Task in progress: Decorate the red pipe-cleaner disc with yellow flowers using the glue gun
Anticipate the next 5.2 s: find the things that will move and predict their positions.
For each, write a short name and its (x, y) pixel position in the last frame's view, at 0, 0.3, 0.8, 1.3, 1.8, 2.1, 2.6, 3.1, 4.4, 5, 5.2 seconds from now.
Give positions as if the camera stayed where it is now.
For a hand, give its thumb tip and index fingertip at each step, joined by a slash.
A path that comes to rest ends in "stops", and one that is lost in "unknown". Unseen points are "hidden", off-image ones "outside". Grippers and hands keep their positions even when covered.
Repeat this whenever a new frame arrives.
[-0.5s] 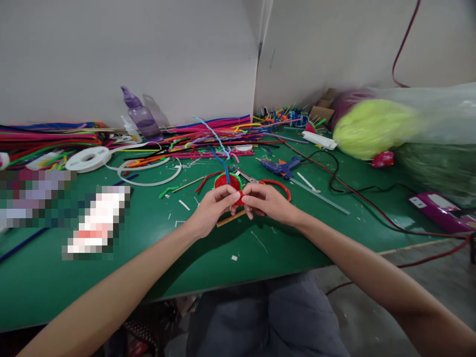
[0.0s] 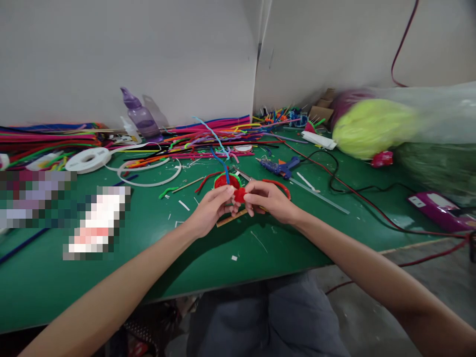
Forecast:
small red pipe-cleaner coil: (239, 195) (242, 197) (245, 206) (244, 200) (242, 199) (242, 195) (243, 199) (245, 205) (248, 187) (241, 191) (240, 196)
red pipe-cleaner disc with green rim: (227, 185) (227, 185) (227, 185) (227, 185) (227, 185) (227, 185) (227, 185) (227, 185) (227, 185) (197, 162) (201, 166)
left hand: (237, 189)/(237, 201) (244, 201)/(238, 205) (246, 210)/(239, 214) (243, 204)/(234, 208) (243, 201)/(240, 208) (243, 198)/(238, 204) (243, 197)/(236, 206) (242, 204)/(238, 209) (216, 174)/(216, 171) (192, 160)/(185, 153) (193, 161)/(187, 155)
right hand: (243, 197)/(246, 201) (243, 196)/(244, 197) (245, 204)/(247, 209) (245, 203)/(245, 205) (243, 202)/(247, 206) (242, 202)/(244, 204) (244, 205)/(244, 206) (247, 202)/(248, 205) (244, 192)/(241, 183) (241, 196)/(236, 191) (238, 200)/(232, 191)

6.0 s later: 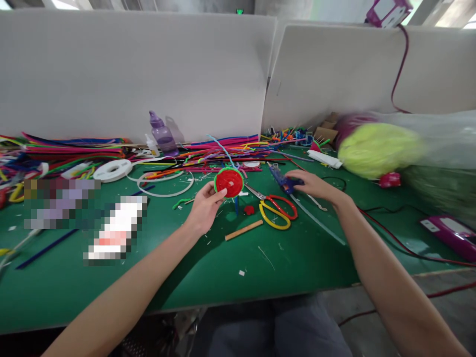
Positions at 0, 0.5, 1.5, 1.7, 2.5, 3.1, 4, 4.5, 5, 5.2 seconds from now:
blue hot glue gun: (285, 181) (288, 175) (276, 192) stops
right hand: (294, 186)/(283, 178) (297, 185)/(275, 185) (292, 202)/(273, 201) (291, 202)/(272, 201) (290, 204)/(273, 204) (290, 204)/(274, 205) (292, 202)/(276, 202) (291, 204)/(276, 204) stops

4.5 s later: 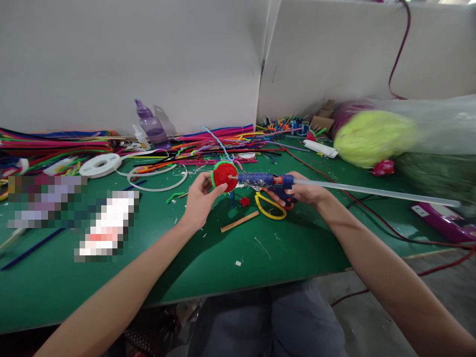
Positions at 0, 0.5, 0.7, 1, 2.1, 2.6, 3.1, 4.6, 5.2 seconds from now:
right hand: (286, 194)/(271, 194) (287, 192)/(272, 192) (287, 192)/(274, 194) (286, 193)/(276, 196) (285, 194)/(276, 197) (286, 193)/(276, 196) (289, 191)/(277, 193) (283, 194)/(275, 197) (286, 194)/(280, 197)

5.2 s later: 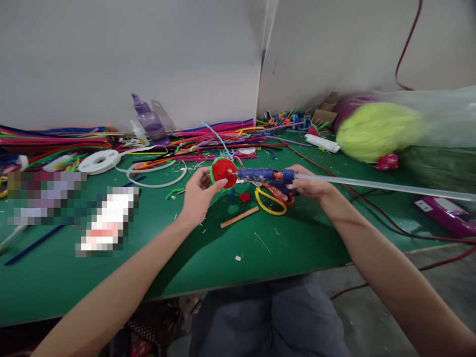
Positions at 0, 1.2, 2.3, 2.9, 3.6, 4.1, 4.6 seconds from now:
small red pipe-cleaner coil: (245, 197) (244, 197) (240, 184) (236, 183) (239, 183) stops
red pipe-cleaner disc with green rim: (224, 173) (220, 172) (237, 182) (237, 183) (239, 183) stops
blue hot glue gun: (272, 178) (292, 170) stops
left hand: (227, 181)/(219, 173) (217, 173)/(215, 171) (232, 186)/(231, 180) (233, 187)/(231, 182) (234, 187)/(233, 183) (234, 186)/(232, 181) (238, 190)/(236, 183)
right hand: (286, 189)/(280, 193) (250, 198)/(248, 194) (246, 181)/(251, 183) (243, 187)/(240, 186) (246, 188)/(242, 187) (247, 184)/(245, 181) (244, 190)/(241, 163)

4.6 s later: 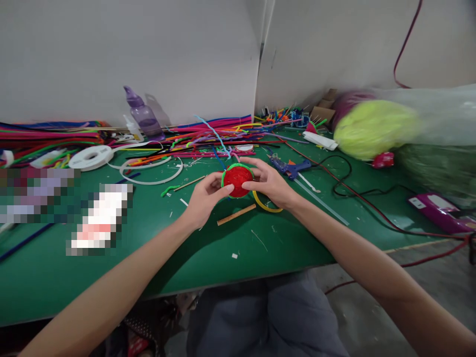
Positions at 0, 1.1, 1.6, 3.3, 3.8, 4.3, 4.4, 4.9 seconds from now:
small red pipe-cleaner coil: (238, 180) (237, 184) (237, 184) (222, 174) (221, 172) (220, 169) (217, 165) hidden
red pipe-cleaner disc with green rim: (238, 180) (237, 185) (236, 185) (222, 174) (221, 172) (220, 169) (217, 165) (221, 175)
left hand: (235, 187)/(232, 181) (236, 187)/(232, 185) (236, 186)/(232, 186) (209, 171)/(210, 173) (208, 171)/(210, 172) (208, 171)/(209, 170) (207, 170)/(207, 168) (217, 175)/(221, 175)

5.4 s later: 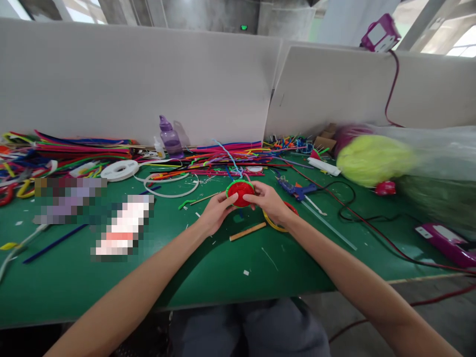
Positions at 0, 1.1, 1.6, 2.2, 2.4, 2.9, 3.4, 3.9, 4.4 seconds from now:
left hand: (240, 195)/(242, 193) (230, 189)/(231, 187) (166, 187)/(161, 178) (241, 194)/(237, 181) (238, 191)/(233, 181) (243, 199)/(237, 184) (239, 193)/(236, 182) (234, 186)/(237, 185) (232, 194)/(235, 192)
right hand: (241, 197)/(242, 189) (250, 190)/(248, 185) (250, 191)/(247, 186) (250, 190)/(247, 182) (244, 196)/(245, 177) (244, 197)/(244, 180) (244, 196)/(245, 179) (244, 199)/(245, 178) (248, 194)/(245, 181)

